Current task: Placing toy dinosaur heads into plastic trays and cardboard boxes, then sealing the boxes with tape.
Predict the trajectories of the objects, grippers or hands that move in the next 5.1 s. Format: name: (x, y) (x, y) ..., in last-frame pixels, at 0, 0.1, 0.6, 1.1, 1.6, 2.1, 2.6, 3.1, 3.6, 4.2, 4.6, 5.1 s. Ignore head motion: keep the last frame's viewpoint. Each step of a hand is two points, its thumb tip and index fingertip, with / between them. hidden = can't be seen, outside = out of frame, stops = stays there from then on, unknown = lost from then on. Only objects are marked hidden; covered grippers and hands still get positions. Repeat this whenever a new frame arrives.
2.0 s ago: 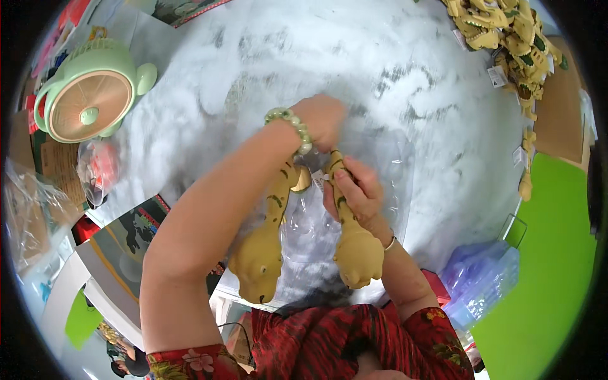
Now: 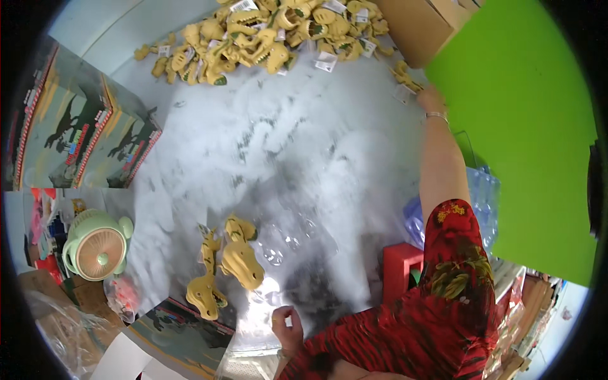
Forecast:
yellow toy dinosaur: (414, 85) (413, 89) (357, 100) (319, 233) (348, 265) (333, 275) (327, 217) (282, 241) (255, 231) (263, 225) (246, 228) (250, 231)
left hand: (286, 310)/(284, 309) (295, 306)/(294, 304) (325, 262)/(321, 250) (318, 249)/(310, 240) (331, 263)/(320, 257) (312, 264)/(304, 257) (316, 250)/(293, 236) (330, 253)/(313, 229) (330, 252)/(312, 228) (338, 259)/(319, 235) (336, 257)/(323, 234) (310, 252)/(319, 233)
right hand: (420, 90)/(422, 88) (415, 92)/(415, 90) (365, 94)/(356, 94) (350, 217)/(336, 204) (348, 271)/(321, 202) (318, 269)/(306, 248) (300, 201)/(291, 191) (263, 217)/(251, 211) (260, 212)/(247, 207) (283, 207)/(259, 193) (265, 208)/(254, 198) (267, 207)/(255, 194)

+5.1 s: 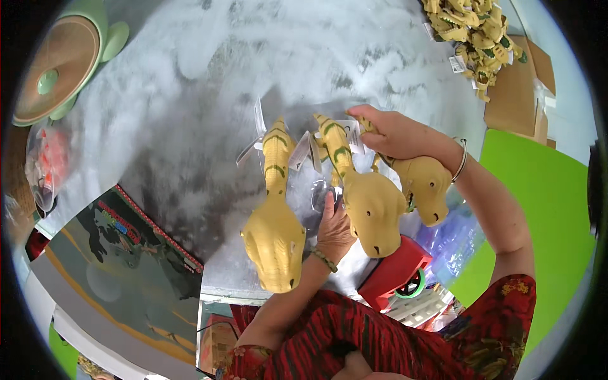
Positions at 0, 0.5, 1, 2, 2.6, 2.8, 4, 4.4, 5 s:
yellow toy dinosaur: (404, 169) (397, 182) (413, 185) (386, 156) stops
yellow toy dinosaur: hidden hidden hidden (476, 67) (478, 169) (464, 180) (449, 234) (443, 235) (463, 207)
left hand: (330, 201)/(354, 187) (324, 200)/(346, 188) (357, 222)/(363, 194) (329, 203)/(338, 169) (444, 227)/(435, 186) (443, 240)/(442, 201) (450, 291)/(455, 288) (444, 291)/(456, 283) (437, 269)/(441, 265)
right hand: (365, 137)/(350, 111) (359, 137)/(349, 113) (367, 127)/(366, 112) (490, 93)/(471, 80) (458, 219)/(465, 168) (434, 239)/(452, 191) (439, 227)/(496, 191) (474, 233)/(465, 178) (464, 177)/(477, 162)

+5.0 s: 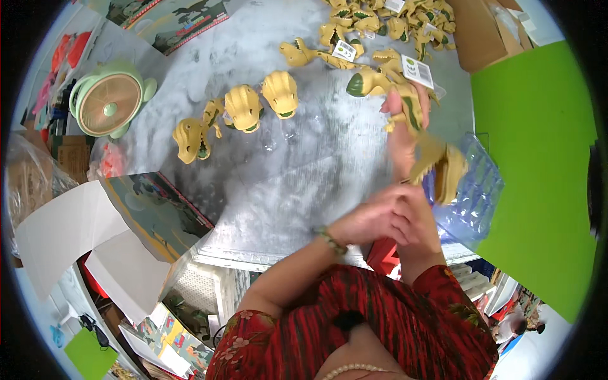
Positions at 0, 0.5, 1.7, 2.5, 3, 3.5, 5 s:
yellow toy dinosaur: (416, 128) (393, 119) (364, 82) (306, 74) (310, 76) (313, 69) (313, 69)
left hand: (392, 187)/(411, 191) (324, 105)/(332, 106) (338, 155)/(328, 127) (339, 158)/(334, 133) (340, 162)/(335, 138) (343, 152)/(337, 128) (201, 311)/(189, 313)
right hand: (387, 95)/(404, 80) (355, 136)/(344, 113) (327, 77)/(328, 62) (295, 75)/(293, 71) (302, 99)/(296, 72) (345, 65)/(342, 60) (249, 280)/(244, 271)

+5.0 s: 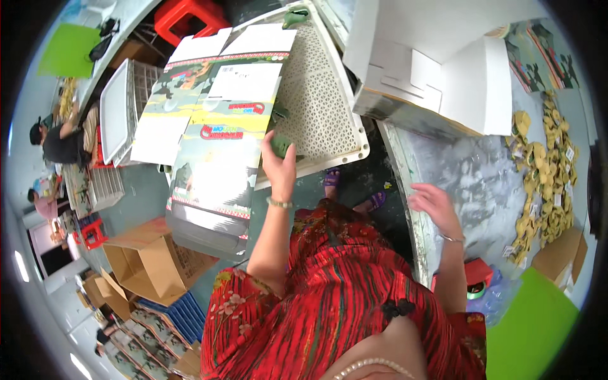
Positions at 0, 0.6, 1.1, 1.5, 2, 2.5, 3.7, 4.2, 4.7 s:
yellow toy dinosaur: (517, 124) (517, 124) (517, 124) (517, 124) (517, 124) (517, 124) (517, 124) (517, 124) (503, 118)
green toy dinosaur: (279, 144) (390, 196) (468, 221) (486, 220) (498, 221) (484, 183) (500, 180) (501, 176) (488, 174)
left hand: (292, 149)/(275, 133) (370, 225)/(369, 181) (462, 249)/(474, 227) (460, 222)/(466, 211) (468, 194)/(473, 168) (472, 172)/(472, 142) (476, 175)/(473, 145) (474, 176)/(473, 145) (485, 134)/(484, 114)
right hand: (417, 197)/(412, 186) (417, 206)/(404, 201) (477, 225)/(469, 213) (481, 215)/(493, 206) (502, 189)/(510, 187) (491, 147)/(508, 148) (489, 145)/(504, 137) (489, 161)/(499, 145) (491, 152)/(496, 146)

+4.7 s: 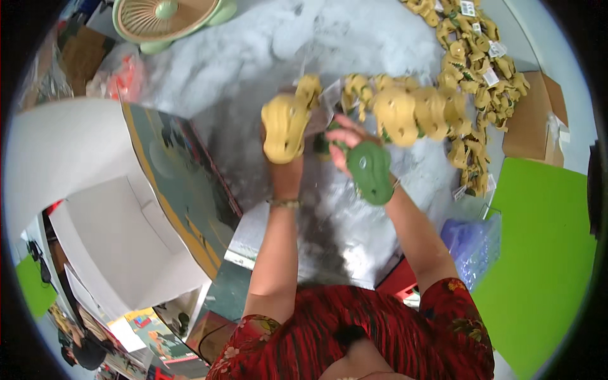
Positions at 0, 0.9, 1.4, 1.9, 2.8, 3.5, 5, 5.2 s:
yellow toy dinosaur: (290, 119) (346, 115) (343, 102) (351, 101) (348, 110) stops
green toy dinosaur: (359, 161) (356, 171) (361, 164) (359, 181) (350, 174) (373, 179) stops
yellow toy dinosaur: (464, 161) (464, 161) (464, 161) (464, 161) (464, 161) (468, 166) (452, 239) (430, 209)
left hand: (309, 132)/(287, 110) (317, 120)/(324, 105) (313, 110)/(318, 98) (332, 109)/(323, 94) (318, 106)/(319, 81) (269, 180)/(264, 161) (401, 241)/(401, 232) (388, 232)/(383, 222)
right hand: (334, 146)/(333, 135) (318, 160)/(319, 143) (318, 161)/(326, 139) (316, 163)/(317, 143) (315, 151)/(319, 132) (449, 149)/(450, 143) (436, 215)/(413, 193) (432, 221)/(427, 187)

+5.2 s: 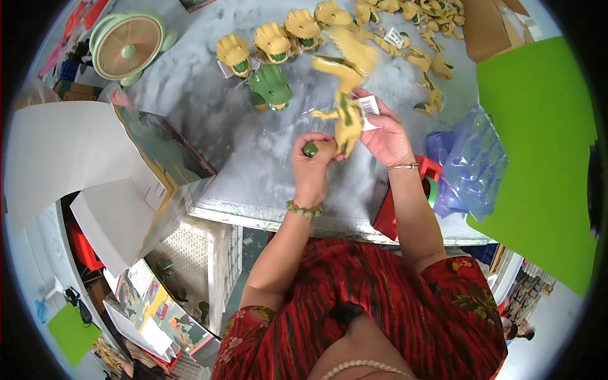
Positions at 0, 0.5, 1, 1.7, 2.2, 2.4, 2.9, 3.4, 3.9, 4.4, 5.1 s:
yellow toy dinosaur: (347, 95) (357, 101) (324, 104) (302, 85) (297, 84) (297, 87) (288, 82) stops
yellow toy dinosaur: (378, 40) (378, 40) (378, 40) (378, 40) (378, 40) (378, 40) (378, 40) (384, 34) (405, 81) (400, 105) (370, 118)
left hand: (337, 144)/(328, 136) (323, 135)/(312, 130) (298, 125)/(293, 107) (298, 127)/(292, 112) (300, 131)/(296, 112) (295, 130)/(292, 116) (288, 131)/(284, 115) (293, 143)/(294, 126) (364, 108)/(363, 102) (358, 134)/(350, 119) (344, 119)/(333, 103)
right hand: (371, 114)/(358, 91) (331, 99)/(342, 89) (295, 81)/(310, 61) (278, 87)/(275, 73) (279, 89)/(276, 74) (279, 92)/(281, 67) (379, 63)/(379, 66) (386, 43)/(385, 35) (407, 93)/(397, 78) (371, 103)/(367, 98) (344, 138)/(337, 113)

